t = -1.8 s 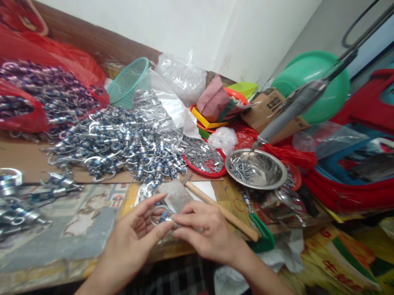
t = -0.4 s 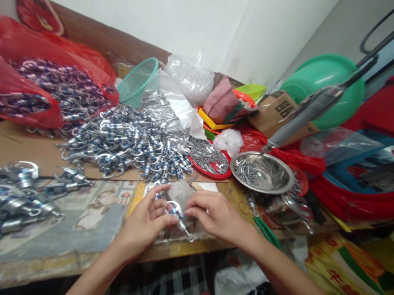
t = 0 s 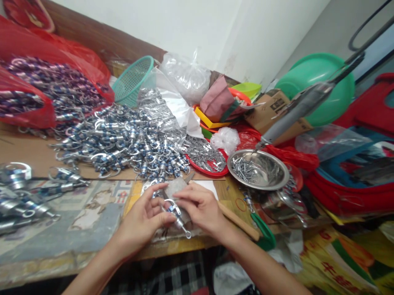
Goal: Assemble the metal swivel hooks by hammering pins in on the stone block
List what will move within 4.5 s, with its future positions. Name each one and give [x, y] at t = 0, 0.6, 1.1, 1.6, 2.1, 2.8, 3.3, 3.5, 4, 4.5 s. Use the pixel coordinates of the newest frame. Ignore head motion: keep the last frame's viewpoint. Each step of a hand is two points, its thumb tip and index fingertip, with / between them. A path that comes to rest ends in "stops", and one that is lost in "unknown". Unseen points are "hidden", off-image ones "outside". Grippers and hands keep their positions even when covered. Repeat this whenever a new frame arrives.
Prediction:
wooden-handled hammer: [227, 212] [220, 198] [219, 225] [222, 205] stops
silver and blue swivel hook: [177, 216] [177, 216] [177, 216] [179, 217] [183, 213] [180, 216] [182, 223] [183, 221] [178, 218] [184, 221]
small flat metal piece: hidden hidden hidden hidden [193, 178] [184, 193] [188, 194] [190, 193] [179, 216] hidden
left hand: [177, 213]/[168, 187] [178, 213]/[168, 187] [179, 213]/[170, 189] [175, 207]/[176, 214] [176, 209]/[178, 207] [175, 209]/[178, 208] [175, 219]/[180, 216] [176, 218]/[178, 204] [176, 219]/[178, 204] [179, 224]/[186, 218]
right hand: [183, 196]/[177, 195] [223, 209]/[216, 192] [226, 234]/[214, 213] [209, 166]/[204, 165] [201, 171]/[197, 172] [186, 198]/[180, 192] [192, 193]/[192, 195] [196, 195]/[187, 198] [192, 215]/[182, 216] [195, 223]/[192, 216]

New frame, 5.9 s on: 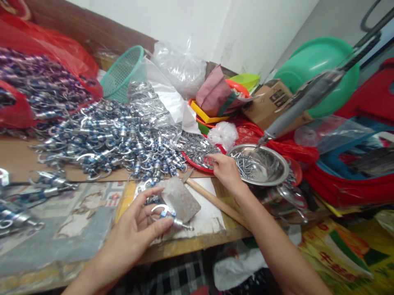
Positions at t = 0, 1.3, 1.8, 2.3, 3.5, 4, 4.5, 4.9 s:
wooden-handled hammer: [217, 202] [217, 202] [217, 202] [217, 202] [213, 200] [218, 211] stops
silver and blue swivel hook: [172, 217] [167, 214] [168, 215] [169, 218] hidden [56, 181] hidden hidden
left hand: [172, 215]/[164, 192] [171, 219]/[160, 199] stops
right hand: [212, 165]/[204, 162] [176, 211]/[167, 214] [188, 230]/[166, 214] [193, 212]/[177, 201] [218, 207]/[215, 195] [201, 167]/[197, 165] [205, 164]/[203, 159] [203, 161]/[201, 159]

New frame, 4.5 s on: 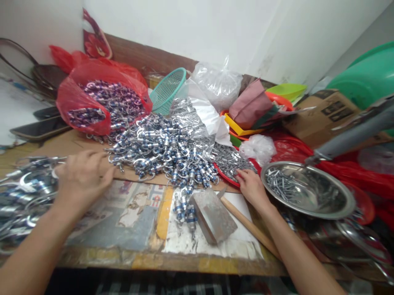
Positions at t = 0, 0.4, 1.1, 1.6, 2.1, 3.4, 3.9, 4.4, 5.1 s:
silver and blue swivel hook: hidden [142, 170] [197, 214] [196, 224] [204, 238] [205, 238] [208, 230] stops
left hand: [123, 164]/[116, 154] [145, 160]/[141, 154] [203, 224]/[202, 210] [210, 237]/[210, 218] [210, 244]/[212, 241] [204, 226]/[204, 226] [211, 223]/[200, 196] [208, 222]/[197, 192] [208, 223]/[197, 192]
right hand: [238, 177]/[234, 172] [234, 173]/[232, 172] [221, 186]/[218, 185] [208, 226]/[200, 234] [215, 244]/[205, 240] [212, 244]/[207, 239] [242, 179]/[234, 176] [238, 177]/[231, 174] [223, 222]/[209, 226]

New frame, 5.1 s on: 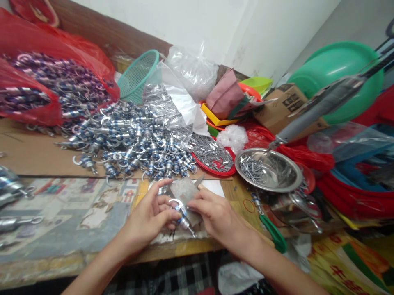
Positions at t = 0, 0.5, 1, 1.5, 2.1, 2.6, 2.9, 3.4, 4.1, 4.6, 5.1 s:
wooden-handled hammer: [201, 185] [201, 185] [222, 205] [224, 222] [232, 209] stops
silver and blue swivel hook: [182, 217] [181, 218] [182, 216] [182, 217] [185, 211] [187, 210] [187, 209] [184, 210] [190, 212] [183, 216] [184, 217]
small flat metal piece: hidden hidden hidden hidden hidden [214, 164] [199, 178] [186, 207] hidden hidden hidden
left hand: [182, 210]/[173, 182] [181, 210]/[172, 181] [182, 210]/[173, 180] [181, 209]/[170, 180] [181, 205]/[181, 207] [180, 209]/[188, 207] [179, 210]/[185, 201] [180, 213]/[189, 206] [184, 209]/[187, 216] [186, 218]/[178, 191] [183, 209]/[173, 183]
right hand: [197, 207]/[184, 212] [182, 207]/[179, 208] [217, 203]/[215, 196] [236, 233]/[218, 210] [218, 176]/[213, 174] [219, 164]/[213, 160] [204, 176]/[203, 166] [190, 207]/[195, 194] [201, 226]/[187, 222] [192, 216]/[187, 213] [216, 166]/[213, 163]

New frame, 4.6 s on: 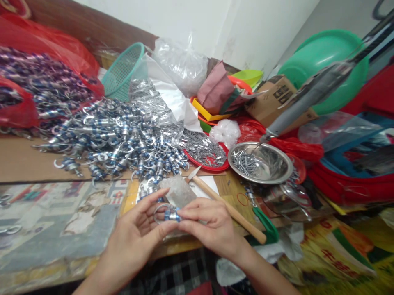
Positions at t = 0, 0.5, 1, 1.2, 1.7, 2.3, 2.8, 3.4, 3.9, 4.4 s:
wooden-handled hammer: [225, 204] [225, 204] [225, 204] [225, 204] [225, 204] [218, 200] [223, 204] [220, 200] [219, 195] [219, 195]
silver and blue swivel hook: [172, 215] [174, 216] [174, 217] [174, 216] [173, 220] [175, 218] [173, 217] [173, 217] [177, 207] [175, 207]
left hand: [175, 217]/[168, 190] [172, 208]/[164, 182] [170, 208]/[164, 182] [170, 209]/[165, 182] [170, 210]/[173, 189] [170, 210]/[178, 211] [170, 208]/[163, 176] [170, 208]/[168, 189] [170, 203]/[176, 202] [169, 204]/[171, 189]
right hand: [181, 215]/[176, 212] [209, 162]/[207, 159] [203, 164]/[200, 163] [185, 193]/[181, 196] [181, 212]/[171, 216] [205, 196]/[201, 185] [222, 219]/[214, 192] [210, 202]/[206, 186] [206, 158]/[201, 157] [184, 184]/[180, 184]

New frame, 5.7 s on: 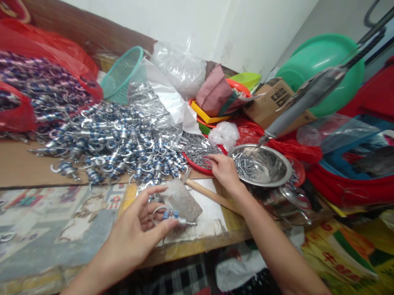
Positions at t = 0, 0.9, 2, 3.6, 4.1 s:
silver and blue swivel hook: [66, 169] [66, 169] [66, 169] [66, 169] [74, 175]
left hand: [177, 218]/[168, 193] [171, 223]/[160, 191] [171, 223]/[162, 191] [64, 164]/[68, 165] [81, 171]/[76, 174]
right hand: [208, 165]/[203, 164] [178, 214]/[168, 217] [198, 188]/[193, 180] [205, 165]/[202, 162] [202, 155]/[200, 157]

